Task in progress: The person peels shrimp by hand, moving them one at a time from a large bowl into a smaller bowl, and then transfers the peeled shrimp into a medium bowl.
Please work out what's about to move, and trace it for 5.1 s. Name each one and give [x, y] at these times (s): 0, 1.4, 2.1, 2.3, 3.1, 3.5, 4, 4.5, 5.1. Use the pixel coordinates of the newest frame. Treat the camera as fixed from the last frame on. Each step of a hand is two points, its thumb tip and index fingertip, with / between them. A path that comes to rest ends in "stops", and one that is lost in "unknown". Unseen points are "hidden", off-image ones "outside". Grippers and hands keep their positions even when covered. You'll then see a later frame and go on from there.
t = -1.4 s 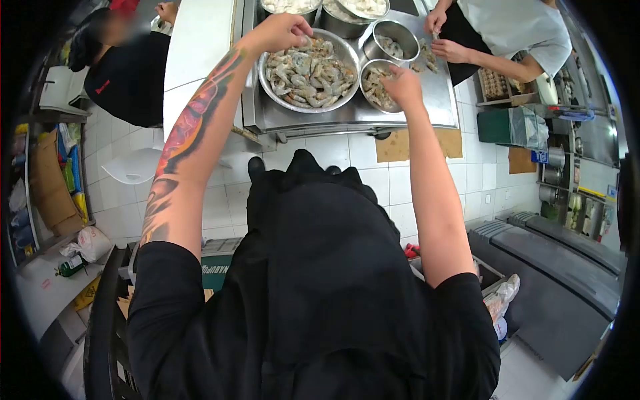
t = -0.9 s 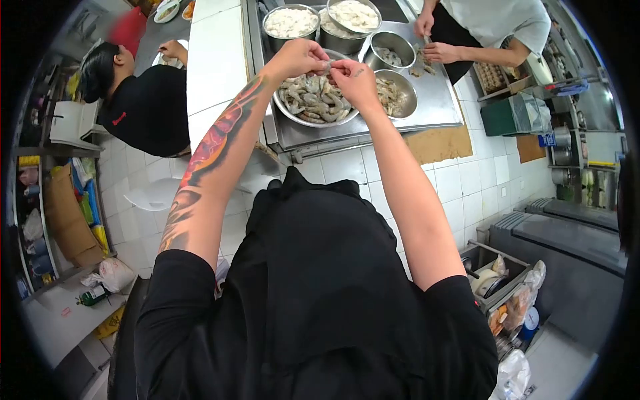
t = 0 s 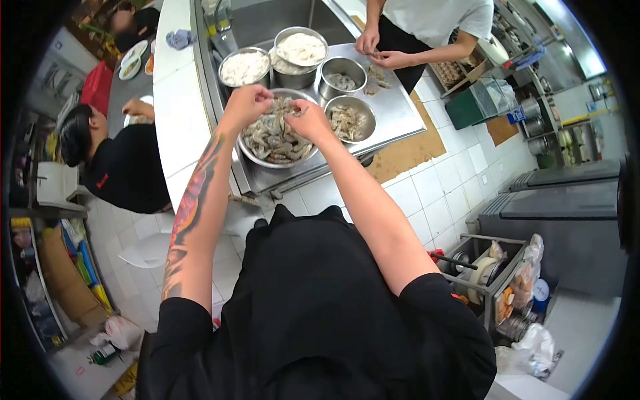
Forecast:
large steel bowl of raw shrimp: [278, 131] [278, 131] [279, 131] [280, 131] [311, 119] [325, 111] [395, 103] [399, 121] [377, 115]
small steel bowl of shrimp shells: [349, 120] [349, 120] [349, 120] [349, 120] [349, 120] [349, 120] [349, 120] [338, 124] [290, 138]
raw grey shrimp: [277, 104] [277, 102] [281, 103] [282, 104] [274, 73] [270, 70] hidden hidden hidden
left hand: [269, 100]/[269, 94] [271, 99]/[274, 94] [276, 98]/[277, 92] [275, 98]/[278, 92] [267, 71]/[271, 65] [263, 70]/[269, 59] [302, 105]/[317, 94] [314, 142]/[314, 136] [273, 137]/[271, 131]
right hand: [287, 115]/[292, 103] [382, 5]/outside [306, 150]/[300, 150] [301, 149]/[296, 144] [336, 149]/[331, 141] [347, 139]/[342, 137] [400, 130]/[394, 123] [400, 141]/[396, 135] [360, 136]/[353, 137]

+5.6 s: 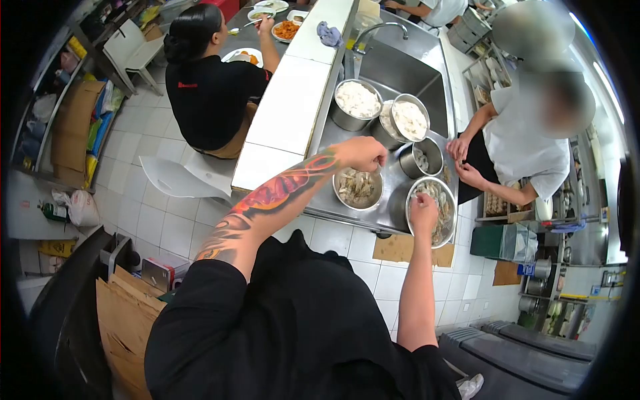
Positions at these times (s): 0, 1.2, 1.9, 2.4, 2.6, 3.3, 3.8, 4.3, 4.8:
raw grey shrimp: [380, 166] [370, 175] [373, 174] [373, 173] [377, 175] [381, 171] stops
right hand: [415, 196]/[419, 192] [377, 170]/[374, 164] [377, 170]/[374, 166] [378, 169]/[376, 164] [380, 169]/[376, 165] [383, 169]/[383, 162] [394, 169]/[389, 162] [394, 165]/[389, 161] [389, 165]/[388, 162]

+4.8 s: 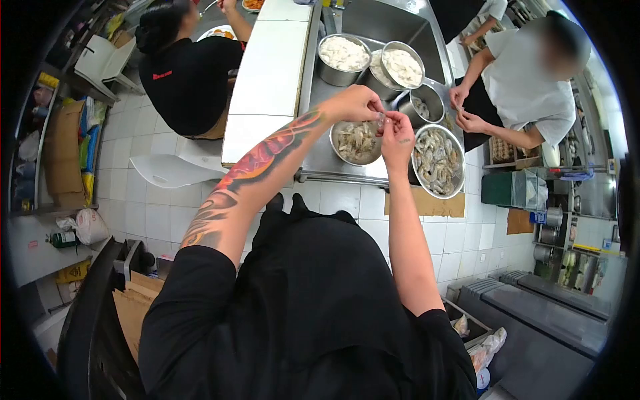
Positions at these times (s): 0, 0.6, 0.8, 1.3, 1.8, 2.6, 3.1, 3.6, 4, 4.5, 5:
raw grey shrimp: [381, 121] [372, 120] [372, 120] [370, 121] [413, 106] hidden hidden hidden hidden hidden hidden
raw grey shrimp: hidden hidden hidden hidden hidden hidden [417, 158] [415, 142] [374, 127] [356, 128] [370, 120]
left hand: [377, 116]/[378, 111] [369, 112]/[374, 109] [370, 112]/[376, 109] [367, 114]/[372, 109] [380, 110]/[377, 107] [375, 112]/[372, 109] [374, 114]/[371, 109] [379, 120]/[375, 115] [381, 117]/[372, 121] [360, 116]/[360, 115] [364, 114]/[371, 109]
right hand: [387, 115]/[386, 112] [378, 123]/[374, 120] [376, 120]/[370, 125] [373, 132]/[376, 129] [419, 111]/[416, 104] [415, 157]/[418, 155] [409, 160]/[416, 162] [416, 143]/[419, 147] [374, 127]/[376, 126] [353, 129]/[356, 121] [372, 121]/[373, 117]

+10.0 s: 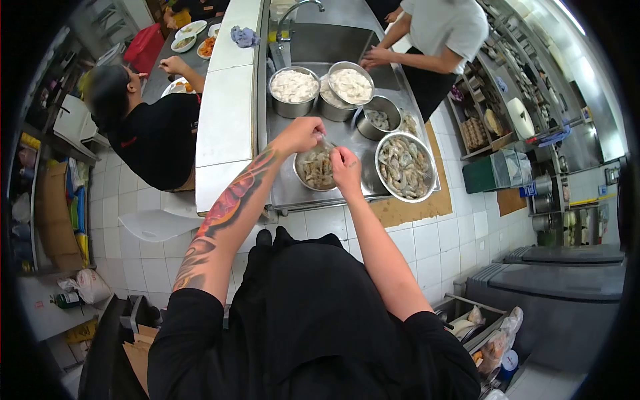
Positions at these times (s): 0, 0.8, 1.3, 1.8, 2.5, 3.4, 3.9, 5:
raw grey shrimp: [326, 142] [369, 121] hidden hidden hidden hidden hidden hidden
left hand: [319, 135]/[321, 129] [326, 140]/[324, 131] [322, 144]/[321, 138] [322, 144]/[321, 139] [321, 145]/[320, 138] [320, 146]/[321, 140] [316, 148]/[317, 142] [315, 150]/[318, 145]
right hand: [332, 147]/[330, 153] [372, 129]/[370, 122] [373, 156]/[372, 152] [393, 172]/[397, 171] [395, 156]/[404, 144] [363, 116]/[365, 94] [425, 157]/[434, 153] [412, 158]/[408, 157]

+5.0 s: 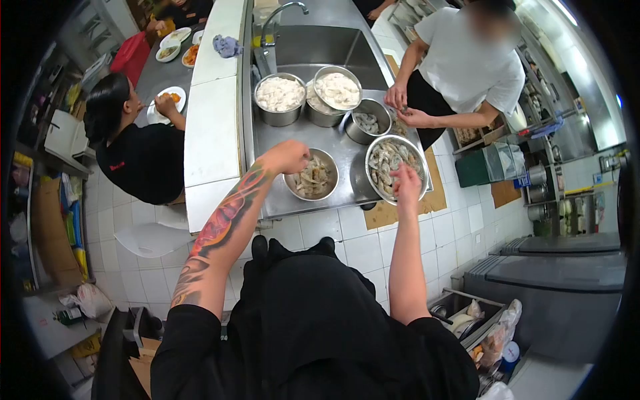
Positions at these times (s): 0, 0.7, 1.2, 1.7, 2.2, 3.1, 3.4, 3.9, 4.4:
left hand: [304, 160]/[306, 155] [305, 163]/[306, 157] [303, 164]/[305, 159] [304, 162]/[305, 159] [303, 165]/[304, 160] [302, 165]/[304, 160] [314, 148]/[319, 139] unknown
right hand: [402, 162]/[399, 162] [378, 174]/[376, 169] [377, 162]/[377, 154] [404, 34]/[424, 19] [374, 145]/[376, 149] [359, 181]/[361, 176] [391, 143]/[391, 125] [541, 247]/[599, 139] [455, 125]/[451, 97]

